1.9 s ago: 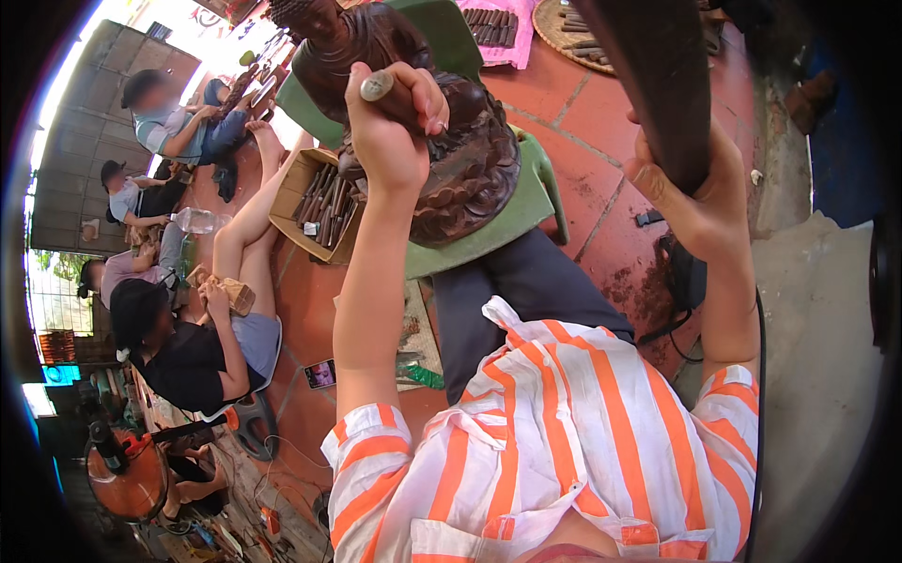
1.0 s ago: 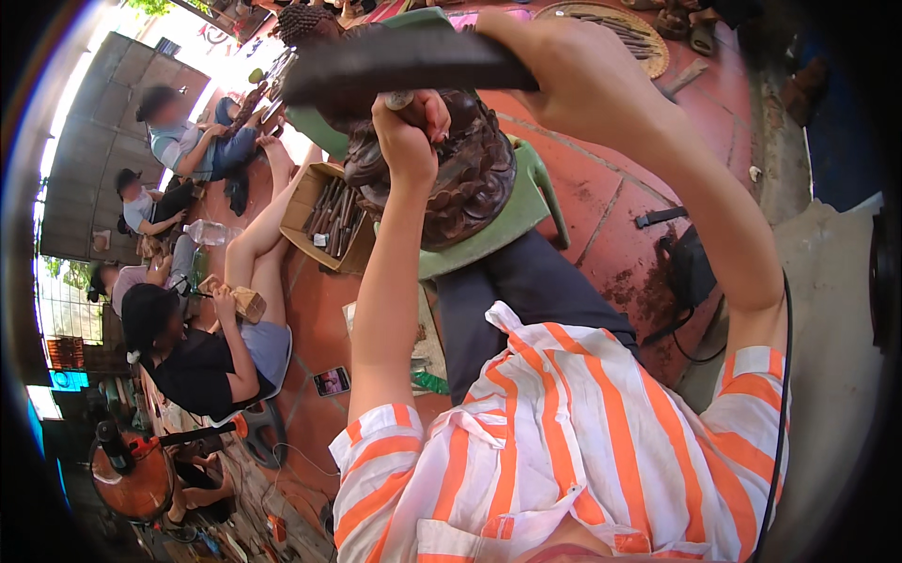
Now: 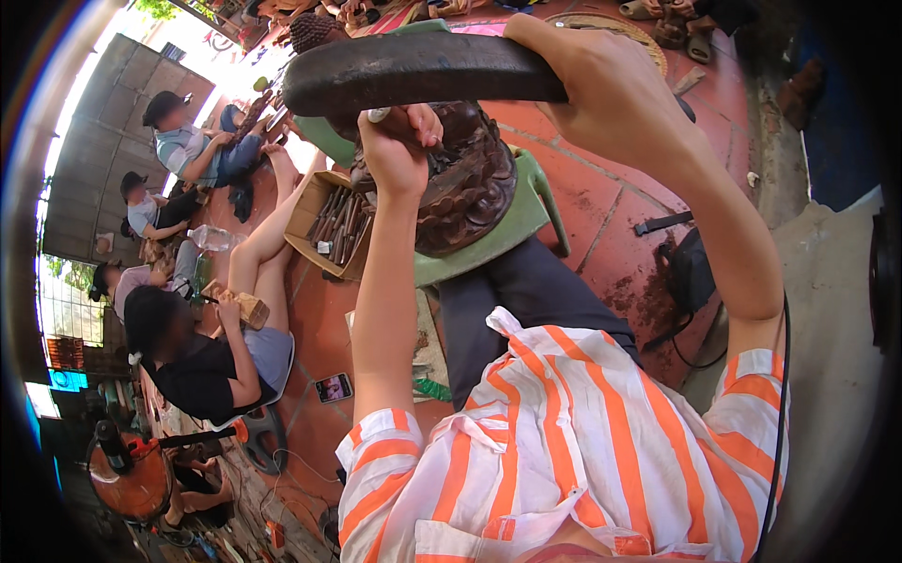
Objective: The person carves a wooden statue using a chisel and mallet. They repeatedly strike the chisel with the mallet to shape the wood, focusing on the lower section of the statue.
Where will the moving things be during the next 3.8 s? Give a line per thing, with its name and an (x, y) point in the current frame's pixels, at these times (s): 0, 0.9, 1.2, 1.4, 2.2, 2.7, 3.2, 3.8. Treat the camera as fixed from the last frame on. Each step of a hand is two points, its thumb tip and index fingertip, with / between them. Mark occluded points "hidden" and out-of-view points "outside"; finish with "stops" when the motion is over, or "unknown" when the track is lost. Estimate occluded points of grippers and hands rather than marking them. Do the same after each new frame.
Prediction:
dark wooden mallet: (486, 68) (487, 74) (485, 75) (483, 79) (514, 77) (512, 79) (506, 90) (520, 67)
wooden-handled chisel: (402, 129) (410, 132) (416, 135) (419, 137) (395, 134) (416, 137) (433, 146) (412, 108)
left hand: (371, 99)/(411, 125) (359, 89)/(410, 120) (370, 107)/(422, 127) (378, 112)/(426, 130) (371, 79)/(387, 109) (375, 104)/(425, 130) (389, 117)/(437, 129) (383, 75)/(422, 107)
right hand: (542, 86)/(515, 43) (544, 92)/(528, 58) (541, 95)/(528, 61) (539, 97)/(523, 62) (562, 83)/(540, 53) (570, 93)/(547, 53) (561, 101)/(539, 62) (567, 81)/(542, 41)

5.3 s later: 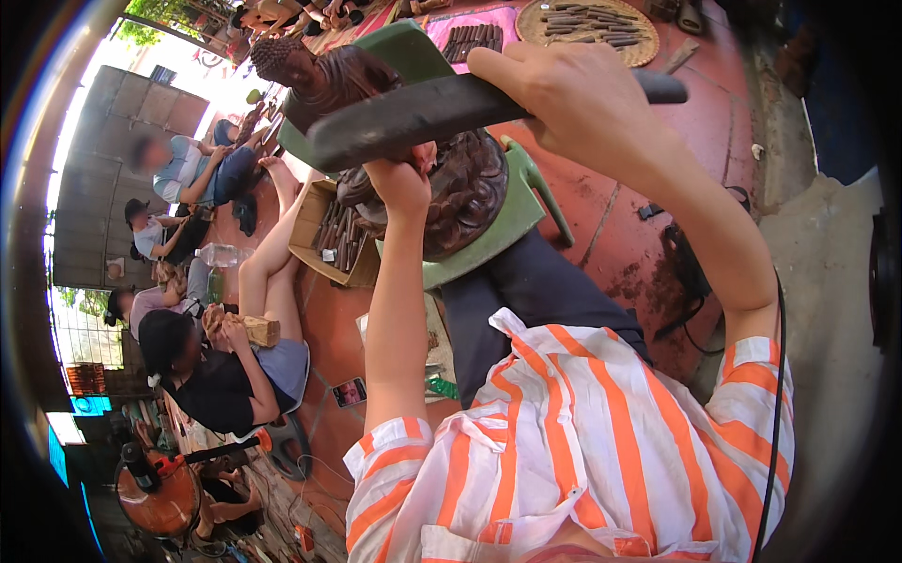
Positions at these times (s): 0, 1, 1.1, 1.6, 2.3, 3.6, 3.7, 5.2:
dark wooden mallet: (486, 99) (509, 99) (512, 98) (485, 62) (505, 73) (498, 78) (497, 79) (515, 97)
wooden-handled chisel: (416, 160) (408, 156) (410, 156) (410, 120) (344, 151) (339, 160) (347, 158) (405, 145)
left hand: (358, 129)/(411, 141) (371, 104)/(406, 106) (372, 105)/(405, 105) (381, 85)/(416, 115) (304, 110)/(344, 156) (292, 126)/(334, 159) (300, 124)/(347, 158) (365, 93)/(409, 120)
right hand: (529, 97)/(501, 73) (564, 110)/(538, 68) (563, 110)/(540, 69) (532, 84)/(515, 46) (564, 95)/(534, 52) (549, 106)/(540, 65) (549, 106)/(540, 66) (567, 115)/(555, 82)

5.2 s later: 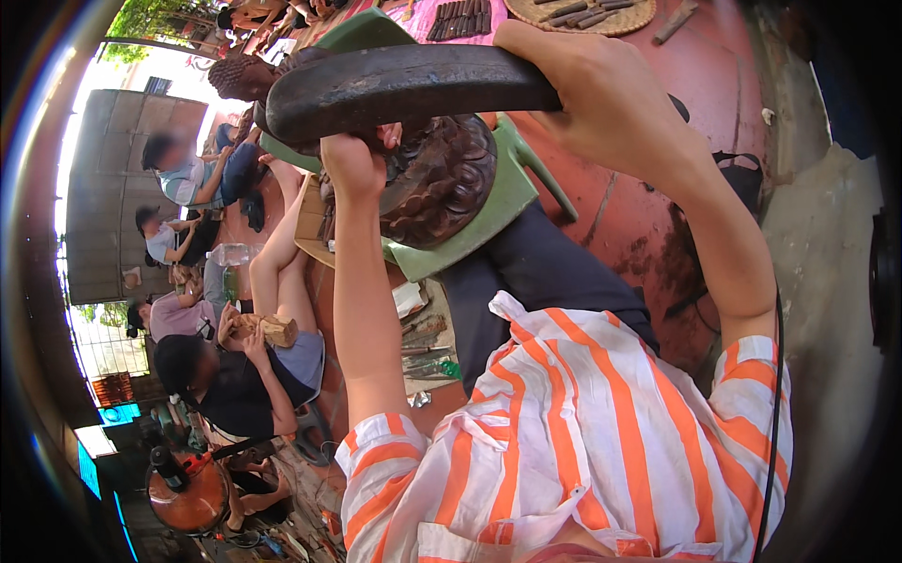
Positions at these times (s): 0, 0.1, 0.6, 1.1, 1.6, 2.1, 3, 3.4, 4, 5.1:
dark wooden mallet: (472, 79) (479, 78) (481, 66) (501, 64) (480, 63) (469, 63) (649, 132) (658, 144) (651, 143) (609, 138)
wooden-handled chisel: (372, 141) (376, 137) (398, 115) (384, 124) (324, 155) (377, 143) (488, 207) (484, 173) (470, 157) (477, 160)
left hand: (324, 94)/(374, 114) (331, 92)/(380, 113) (361, 77)/(410, 109) (344, 84)/(390, 106) (284, 115)/(327, 159) (345, 105)/(390, 148) (575, 229)/(548, 227) (523, 145)/(517, 156) (481, 117)/(494, 137) (499, 127)/(503, 143)
right hand: (536, 91)/(515, 56) (539, 91)/(521, 58) (533, 87)/(517, 54) (535, 75)/(518, 42) (549, 85)/(533, 50) (536, 88)/(511, 47) (611, 156)/(610, 122) (611, 144)/(624, 148) (612, 134)/(617, 133) (604, 131)/(607, 127)

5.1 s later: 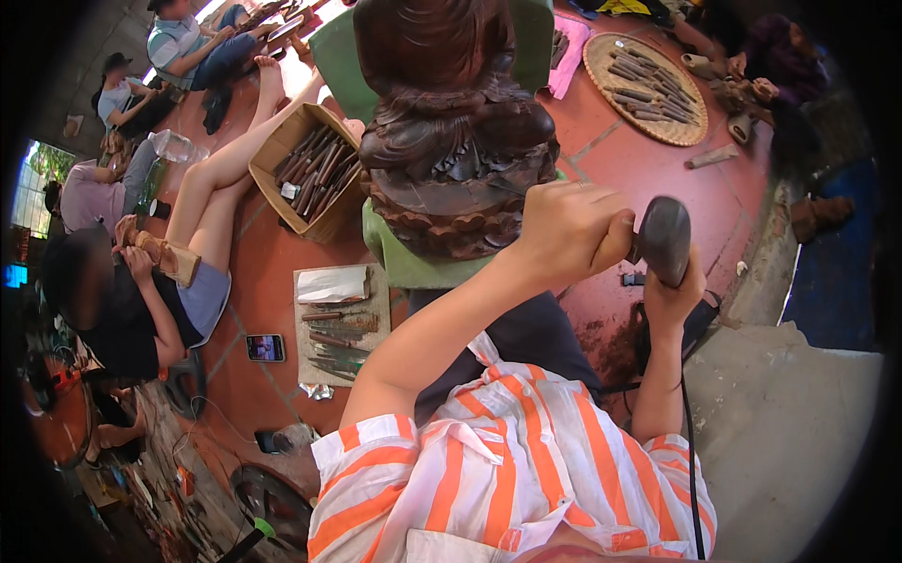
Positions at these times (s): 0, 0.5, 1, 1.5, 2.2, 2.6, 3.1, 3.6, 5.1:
dark wooden mallet: (667, 260) (666, 263) (667, 278) (671, 327) (685, 309) (686, 280) (705, 277) (673, 243) (680, 263)
wooden-handled chisel: (578, 225) (577, 222) (564, 229) (548, 249) (554, 267) (579, 240) (587, 219) (589, 190) (580, 205)
left hand: (627, 216)/(611, 225) (619, 211)/(604, 223) (611, 218)/(594, 228) (591, 248)/(578, 253) (606, 295)/(581, 284) (647, 283)/(623, 273) (637, 204)/(619, 213) (632, 161)/(618, 174) (619, 179)/(606, 198)
right hand: (665, 251)/(672, 253) (656, 250)/(663, 257) (657, 255)/(663, 259) (646, 259)/(665, 265) (657, 263)/(666, 274) (655, 248)/(661, 261) (660, 250)/(671, 258) (643, 244)/(653, 245) (650, 252)/(656, 257)

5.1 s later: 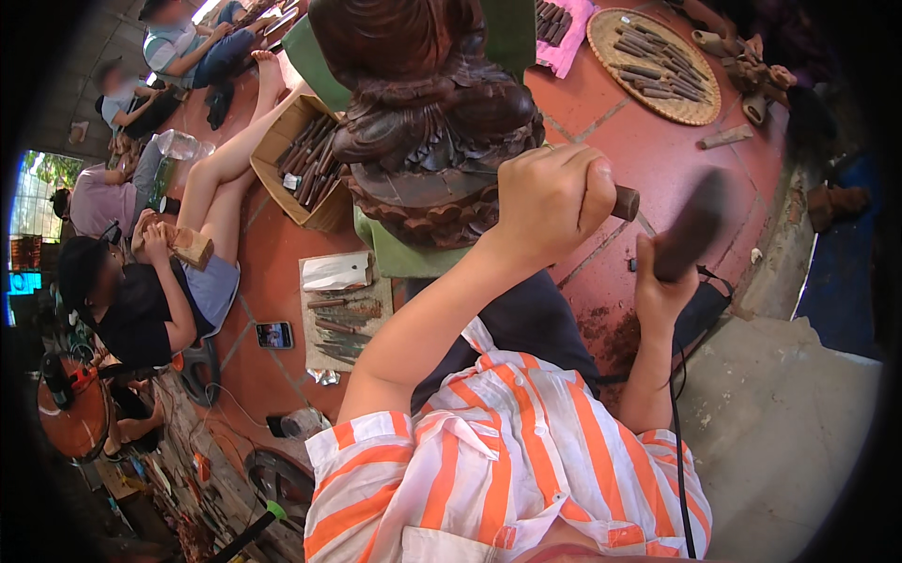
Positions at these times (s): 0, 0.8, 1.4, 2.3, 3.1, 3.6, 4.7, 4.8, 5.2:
dark wooden mallet: (679, 249) (661, 247) (666, 224) (655, 161) (667, 156) (671, 171) (655, 171) (661, 174) (660, 177)
wooden-handled chisel: (557, 190) (566, 280) (465, 117) (503, 120) (390, 106) (490, 135) (435, 127) (440, 128) (459, 142)
left hand: (597, 160)/(588, 180) (638, 318)/(604, 304) (432, 21)/(478, 115) (506, 70)/(523, 112) (367, 7)/(374, 104) (489, 67)/(496, 142) (391, 51)/(449, 133) (397, 50)/(467, 120) (435, 60)/(464, 139)
right hand: (646, 237)/(653, 242) (626, 251)/(640, 245) (632, 242)/(651, 218) (679, 208)/(698, 175) (691, 209)/(713, 180) (692, 221)/(719, 184) (682, 229)/(704, 167) (686, 235)/(709, 169) (687, 234)/(708, 177)

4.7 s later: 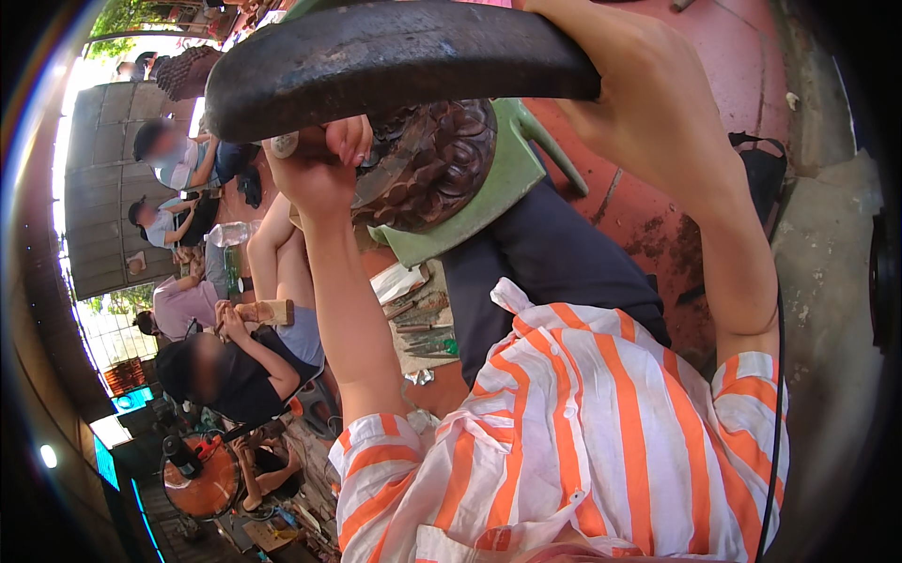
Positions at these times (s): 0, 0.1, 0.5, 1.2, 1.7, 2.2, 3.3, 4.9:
dark wooden mallet: (465, 52) (464, 50) (454, 55) (429, 47) (402, 73) (420, 78) (548, 265) (552, 243)
wooden-handled chisel: (317, 145) (324, 142) (344, 142) (257, 166) (303, 169) (333, 169) (429, 361) hidden
left hand: (254, 123)/(330, 142) (261, 117)/(339, 123) (282, 107)/(352, 136) (209, 144)/(256, 164) (251, 142)/(316, 153) (259, 143)/(334, 154) (411, 353)/(416, 353) (360, 214)/(359, 213)
right hand: (569, 82)/(512, 4) (572, 86)/(509, 1) (561, 83)/(507, 11) (536, 62)/(514, 18) (529, 83)/(490, 34) (489, 68)/(416, 27) (563, 269)/(550, 251) (563, 255)/(541, 225)

